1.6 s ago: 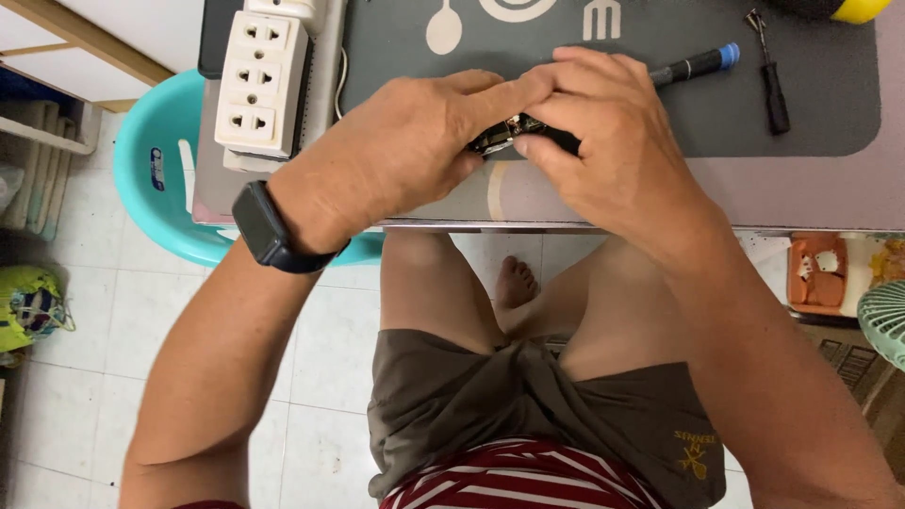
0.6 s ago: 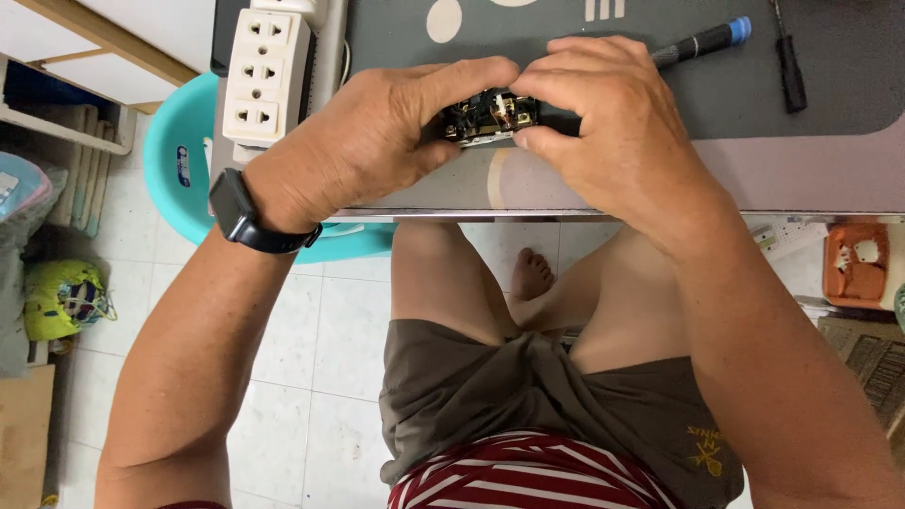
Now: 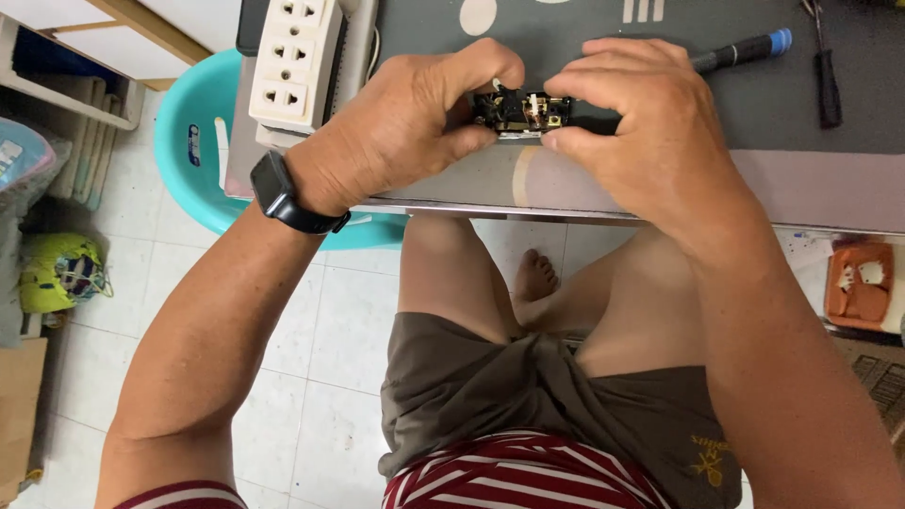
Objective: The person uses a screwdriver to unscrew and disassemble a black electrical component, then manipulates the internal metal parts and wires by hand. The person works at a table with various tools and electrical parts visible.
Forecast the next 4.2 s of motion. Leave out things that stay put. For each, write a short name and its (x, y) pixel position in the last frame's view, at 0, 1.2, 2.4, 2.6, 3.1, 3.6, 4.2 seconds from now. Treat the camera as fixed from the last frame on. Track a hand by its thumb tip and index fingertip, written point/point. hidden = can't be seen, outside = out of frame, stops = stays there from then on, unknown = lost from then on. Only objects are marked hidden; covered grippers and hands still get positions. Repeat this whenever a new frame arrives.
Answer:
black electrical component with brass contacts: (522, 112) (516, 115) (528, 92) (534, 93) (537, 89) (538, 96) (540, 101)
left hand: (479, 140)/(504, 94) (472, 132)/(513, 68) (507, 121)/(511, 11) (511, 117)/(507, 28) (504, 122)/(506, 28) (499, 92)/(506, 100) (497, 50)/(492, 60)
right hand: (553, 136)/(552, 87) (553, 137)/(550, 89) (565, 111)/(549, 39) (562, 110)/(556, 40) (565, 105)/(563, 85) (578, 81)/(560, 60) (584, 75)/(563, 61)

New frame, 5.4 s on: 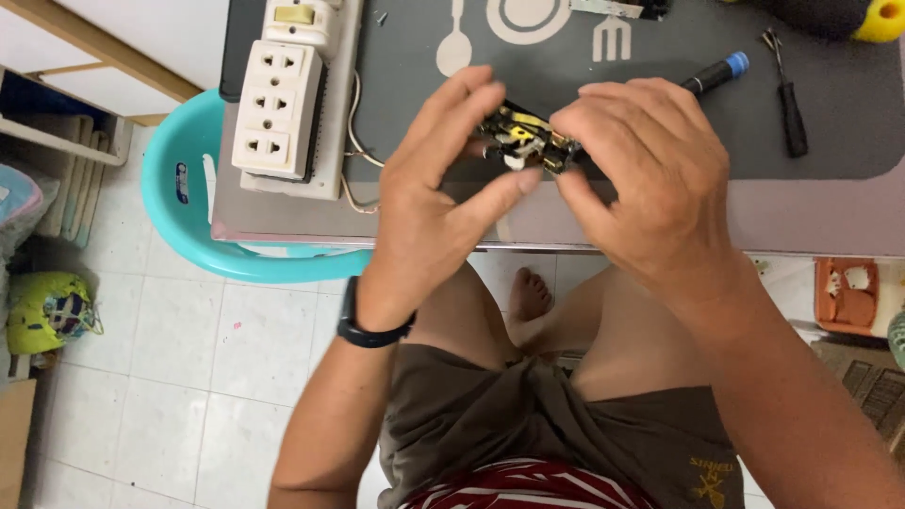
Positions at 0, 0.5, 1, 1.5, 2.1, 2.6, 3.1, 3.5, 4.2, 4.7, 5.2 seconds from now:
black electrical component with brass contacts: (527, 137) (525, 130) (519, 134) (524, 133) (530, 145) (515, 155) (510, 159) (502, 171) (502, 176) stops
left hand: (532, 178)/(502, 93) (497, 170)/(494, 153) (497, 178)/(495, 161) (500, 177)/(496, 153) (468, 155)/(481, 149) (475, 133)/(477, 166) (477, 111)/(467, 154) (456, 99)/(444, 144) (450, 143)/(455, 153) (468, 158)/(466, 131) (471, 171)/(473, 141)
right hand: (589, 136)/(563, 128) (577, 139)/(564, 116) (583, 132)/(552, 108) (573, 143)/(553, 112) (552, 165)/(552, 111) (542, 180)/(541, 124) (539, 180)/(531, 133) (536, 195)/(542, 157) (540, 197)/(531, 157) stops

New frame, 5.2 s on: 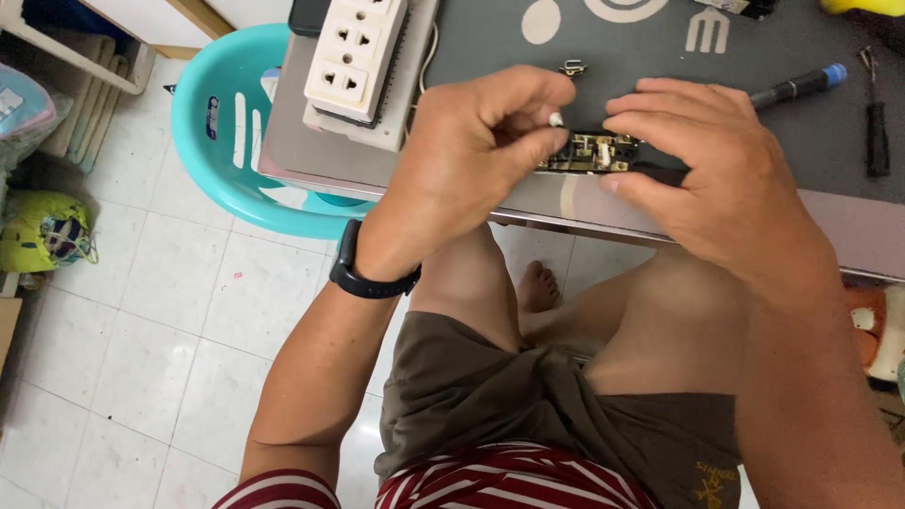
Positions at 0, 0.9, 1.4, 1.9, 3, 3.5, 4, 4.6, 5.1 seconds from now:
black electrical component with brass contacts: (587, 151) (583, 151) (580, 153) (592, 154) (600, 154) (603, 154) (602, 157) (611, 143) (613, 140)
left hand: (559, 136)/(571, 104) (558, 129)/(558, 136) (547, 135)/(557, 133) (558, 134)/(560, 162) (588, 157)/(606, 125) (587, 148)/(595, 136) (583, 156)/(600, 138) (580, 169)/(584, 155) (579, 174)/(582, 160)
right hand: (612, 176)/(610, 131) (609, 178)/(605, 128) (607, 179)/(604, 132) (611, 179)/(604, 136) (611, 179)/(614, 139) (614, 179)/(616, 139) (614, 179)/(618, 141) (635, 147)/(640, 128) (639, 141)/(645, 132)

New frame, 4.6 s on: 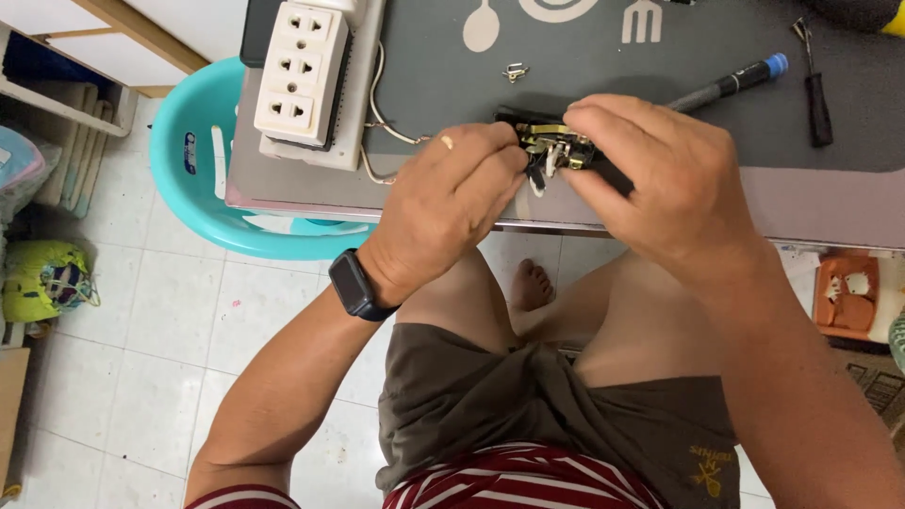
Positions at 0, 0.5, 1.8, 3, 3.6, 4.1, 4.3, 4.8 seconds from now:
black electrical component with brass contacts: (547, 141) (547, 138) (547, 151) (550, 164) (535, 163) (527, 159) stops
left hand: (519, 170)/(522, 156) (519, 174)/(517, 161) (533, 127)/(537, 114) (541, 134)/(551, 100) (498, 148)/(585, 152) (514, 151)/(536, 128) (498, 159)/(515, 128) (498, 180)/(514, 122)
right hand: (574, 142)/(574, 123) (576, 135)/(578, 126) (597, 134)/(573, 122) (594, 150)/(569, 130) (562, 180)/(562, 159) (557, 177)/(554, 150) stops

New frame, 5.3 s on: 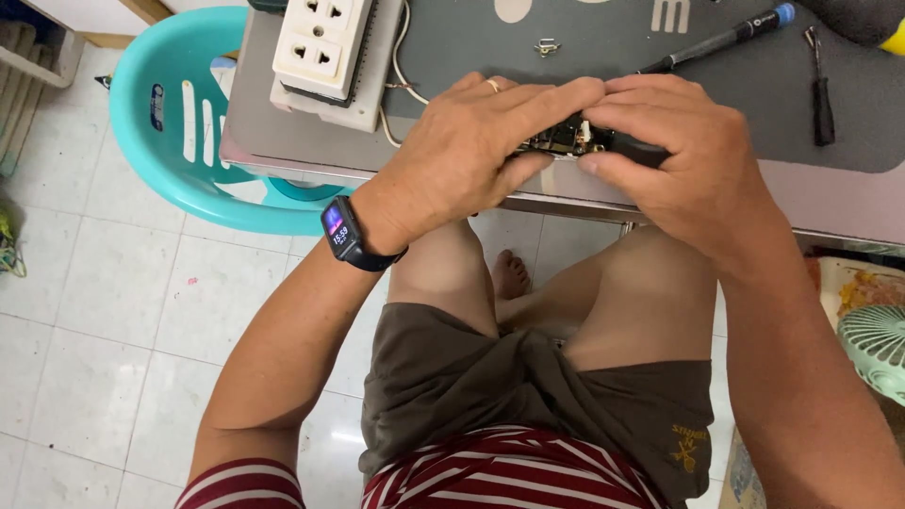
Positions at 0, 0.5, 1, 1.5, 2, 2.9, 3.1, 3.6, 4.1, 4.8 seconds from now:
black electrical component with brass contacts: (560, 137) (568, 140) (551, 132) (575, 118) (613, 92) (616, 82) (602, 85) (599, 90) (608, 90) (594, 100)
left hand: (541, 158)/(593, 86) (544, 153)/(619, 96) (566, 170)/(546, 110) (569, 144)/(584, 75) (592, 126)/(611, 50) (592, 113)/(599, 41) (590, 123)/(605, 52) (585, 123)/(603, 45) (589, 119)/(604, 47) (578, 135)/(612, 46)
right hand: (586, 154)/(585, 119) (586, 151)/(584, 119) (589, 146)/(587, 122) (617, 134)/(605, 84) (667, 94)/(654, 43) (701, 101)/(683, 90) (648, 78)/(633, 61) (656, 90)/(632, 54) (655, 109)/(636, 49) (650, 105)/(622, 61)

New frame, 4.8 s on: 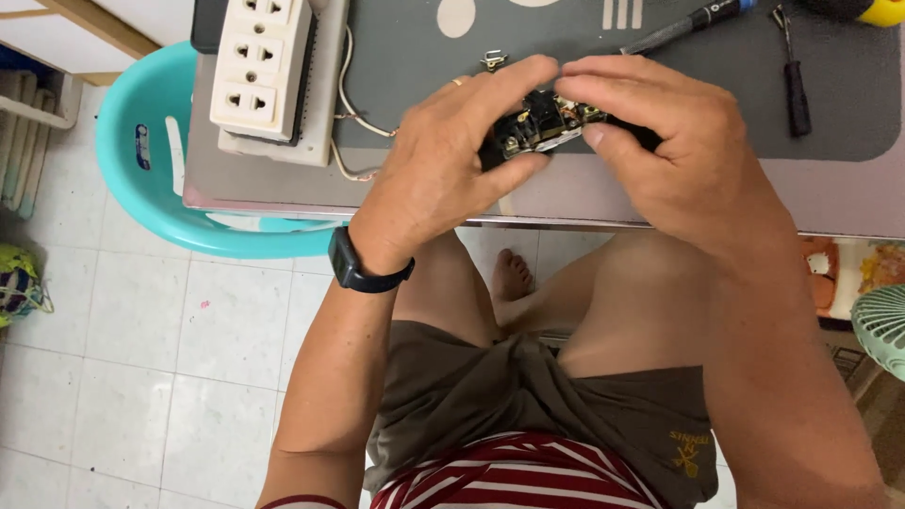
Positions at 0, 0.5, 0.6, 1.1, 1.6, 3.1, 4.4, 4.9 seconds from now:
black electrical component with brass contacts: (539, 123) (538, 139) (540, 137) (549, 127) (555, 124) (547, 146) stops
left hand: (532, 157)/(546, 68) (557, 184)/(562, 70) (557, 190)/(566, 65) (527, 172)/(564, 54) (525, 105)/(542, 98) (582, 128)/(522, 148) (520, 171)/(576, 95) (536, 174)/(553, 108)
right hand: (597, 124)/(560, 82) (581, 126)/(557, 85) (586, 124)/(566, 86) (555, 168)/(565, 120) (580, 154)/(571, 104) (574, 158)/(563, 91) (642, 136)/(585, 114) (642, 136)/(593, 122)

